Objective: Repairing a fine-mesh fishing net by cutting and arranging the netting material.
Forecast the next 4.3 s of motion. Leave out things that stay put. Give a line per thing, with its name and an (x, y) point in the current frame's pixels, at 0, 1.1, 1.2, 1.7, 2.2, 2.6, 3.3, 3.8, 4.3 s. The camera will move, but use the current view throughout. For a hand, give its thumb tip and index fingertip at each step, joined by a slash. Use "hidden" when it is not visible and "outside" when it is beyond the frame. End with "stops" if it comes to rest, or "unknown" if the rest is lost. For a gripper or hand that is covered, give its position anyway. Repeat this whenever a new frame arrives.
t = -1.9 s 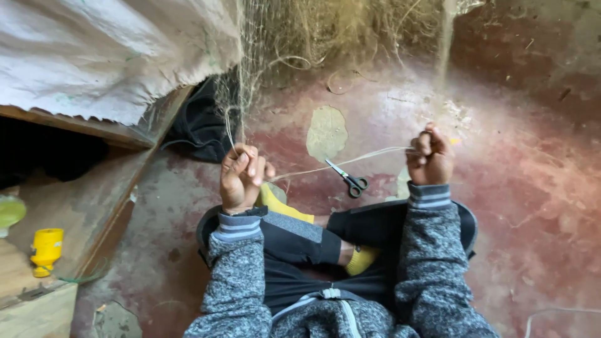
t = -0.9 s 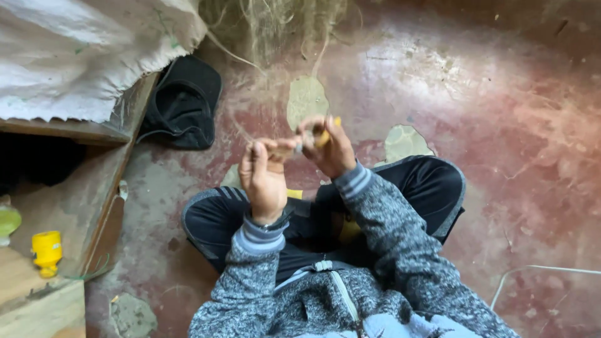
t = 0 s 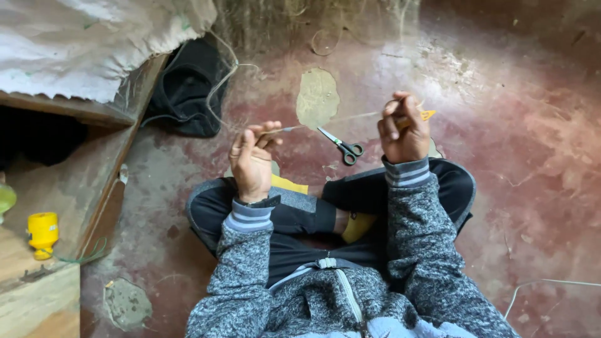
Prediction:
fine-mesh fishing net with edge cord: (286, 21) (229, 42) (230, 42) (238, 36) (303, 34) (290, 54) (264, 40) (252, 44) (220, 52)
yellow-orange netting needle: (419, 118) (417, 116) (418, 116) (412, 119) (335, 143) (330, 117) (424, 142) (422, 134) (418, 135)
left hand: (248, 131)/(260, 128) (210, 135)/(218, 131) (209, 135)/(217, 130) (206, 134)/(222, 121) (287, 127)/(309, 119) (245, 176)/(273, 163) (222, 130)/(239, 120) (202, 135)/(217, 125) (201, 138)/(216, 128)
right hand: (409, 101)/(398, 93) (419, 94)/(409, 88) (419, 94)/(408, 88) (397, 103)/(388, 95) (321, 131)/(308, 121) (360, 96)/(298, 84) (418, 123)/(401, 108) (421, 112)/(405, 100) (419, 115)/(402, 107)

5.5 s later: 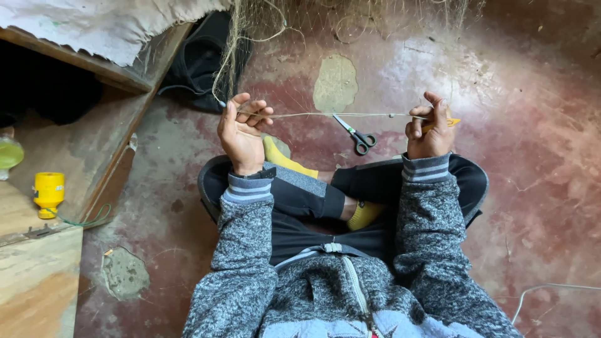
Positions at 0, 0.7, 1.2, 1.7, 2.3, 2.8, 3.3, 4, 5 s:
fine-mesh fishing net with edge cord: (258, 23) (267, 19) (273, 17) (273, 10) outside (327, 18) (338, 40) (329, 48) (307, 43)
yellow-orange netting needle: (439, 125) (438, 125) (437, 127) (432, 128) (360, 147) (355, 115) (495, 152) (437, 170) (427, 157)
left hand: (230, 104)/(246, 95) (228, 105)/(244, 96) (228, 107)/(245, 99) (217, 106)/(231, 97) (263, 111)/(304, 105) (257, 162)/(304, 156) (210, 209)/(249, 176) (262, 179)/(291, 174) (246, 177)/(259, 193)
right hand: (445, 102)/(430, 95) (444, 103)/(428, 96) (442, 105)/(427, 97) (423, 109)/(411, 102) (352, 130)/(333, 119) (380, 88)/(325, 78) (464, 135)/(461, 115) (447, 146)/(416, 133) (419, 141)/(405, 135)

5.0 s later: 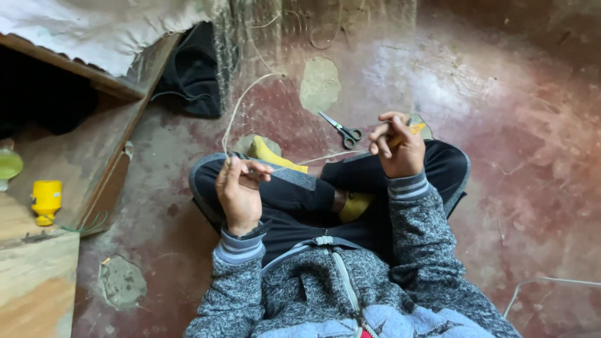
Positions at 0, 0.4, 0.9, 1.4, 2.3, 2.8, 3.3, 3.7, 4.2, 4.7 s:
fine-mesh fishing net with edge cord: (282, 30) (279, 29) (281, 28) (278, 39) (287, 41) (312, 39) (274, 40) (257, 61) (255, 74) (275, 43)
yellow-orange netting needle: (406, 134) (408, 138) (381, 147) (406, 139) (378, 150) (328, 167) (348, 159) (328, 89) outside (444, 132)
left hand: (232, 159)/(245, 174) (230, 157)/(247, 171) (238, 153)/(249, 148) (240, 168)/(252, 174) (233, 154)/(242, 152) (260, 156)/(282, 142) (224, 198)/(253, 161) (158, 250)/(202, 224) (78, 223)/(115, 172) (147, 205)/(183, 170)
right hand: (397, 120)/(383, 116) (403, 120)/(392, 116) (376, 131)/(364, 128) (405, 121)/(393, 116) (375, 131)/(362, 128) (324, 148)/(302, 140) (353, 131)/(324, 119) (343, 55)/(309, 46) outside (424, 130)/(426, 108)

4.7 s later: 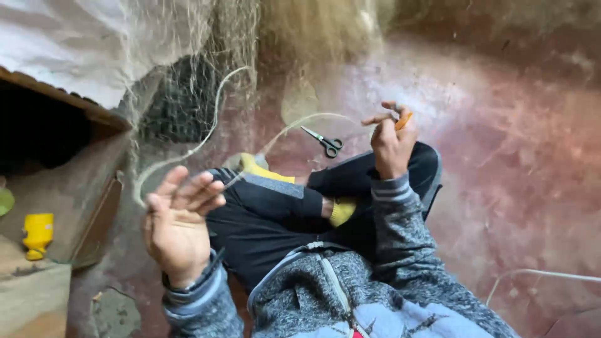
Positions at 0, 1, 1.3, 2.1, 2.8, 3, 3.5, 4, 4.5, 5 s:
fine-mesh fishing net with edge cord: (249, 52) (254, 54) (240, 57) (233, 39) (239, 41) (245, 43) (256, 46) (239, 56) (227, 68) (222, 64)
yellow-orange netting needle: (403, 120) (431, 116) (425, 97) (304, 106) (343, 116) (348, 116) (357, 120) (354, 117) hidden hidden
left hand: (143, 196)/(175, 165) (181, 179)/(202, 161) (189, 177)/(211, 165) (199, 173)/(218, 156) (203, 167)/(219, 171) (205, 166)/(220, 167) (243, 155)/(249, 149) (223, 151)/(230, 153) (216, 155)/(221, 155) (217, 151)/(223, 151)
right hand: (386, 120)/(385, 101) (438, 95)/(435, 89) (421, 77)/(411, 64) (295, 104)/(275, 92) (317, 105)/(309, 101) (324, 106)/(316, 104) (333, 110)/(325, 108) (333, 107)/(326, 105) (312, 128)/(304, 138) (300, 116)/(263, 101)

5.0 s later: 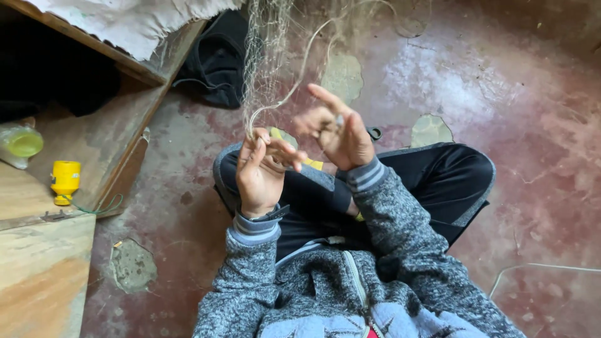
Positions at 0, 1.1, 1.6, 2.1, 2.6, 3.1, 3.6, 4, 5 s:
fine-mesh fishing net with edge cord: (277, 42) (315, 33) (293, 52) (282, 64) (277, 65) (286, 63) (288, 59) (291, 56) (284, 62)
black-handled scissors: (370, 132) (370, 132) (357, 125) (349, 134) (343, 172) (330, 161) (333, 159) (334, 160) (336, 175)
left hand: (258, 141)/(264, 142) (280, 136)/(291, 142) (283, 132)/(291, 136) (275, 136)/(283, 141) (280, 148)/(289, 153) (280, 153)/(289, 159) (285, 155)/(294, 161) (286, 156)/(294, 162) (288, 159)/(295, 159)
right hand: (358, 116)/(315, 90) (361, 122)/(355, 118) (365, 135)/(370, 126) (358, 142)/(361, 135) (351, 199)/(349, 172) (337, 194)/(337, 167) (340, 193)/(341, 165) (341, 192)/(342, 165) (345, 214)/(338, 191)

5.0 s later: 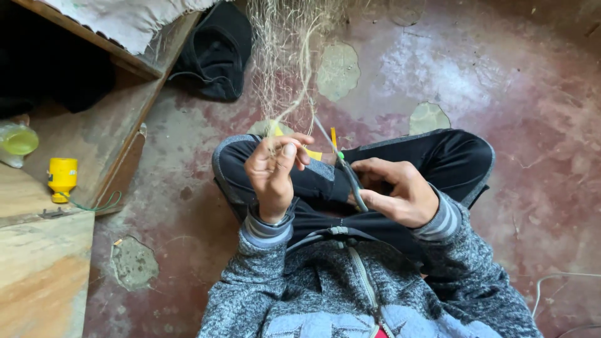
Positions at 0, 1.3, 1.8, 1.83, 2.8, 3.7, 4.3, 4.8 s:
fine-mesh fishing net with edge cord: (284, 47) (295, 47) (289, 51) (289, 55) (285, 67) (272, 67) (266, 67) (271, 57)
yellow-orange netting needle: (333, 138) (333, 138) (333, 138) (333, 138) (326, 144) (338, 147) (340, 128) (342, 103)
black-handled scissors: (341, 159) (340, 153) (374, 157) (375, 139) (383, 118) (383, 118) (383, 118) hidden
left hand: (291, 146)/(298, 146) (295, 154)/(304, 156) (272, 138)/(282, 140) (270, 136)/(280, 138) (275, 142)/(278, 135) (256, 159)/(256, 154) (256, 158)/(256, 148) (253, 148)/(255, 140)
right hand: (350, 199)/(342, 177) (345, 185)/(341, 164) (384, 168)/(377, 156) (386, 153)/(382, 147) (334, 135)/(333, 136) (335, 139)/(336, 126) (344, 132)/(346, 131) (357, 106)/(354, 95)

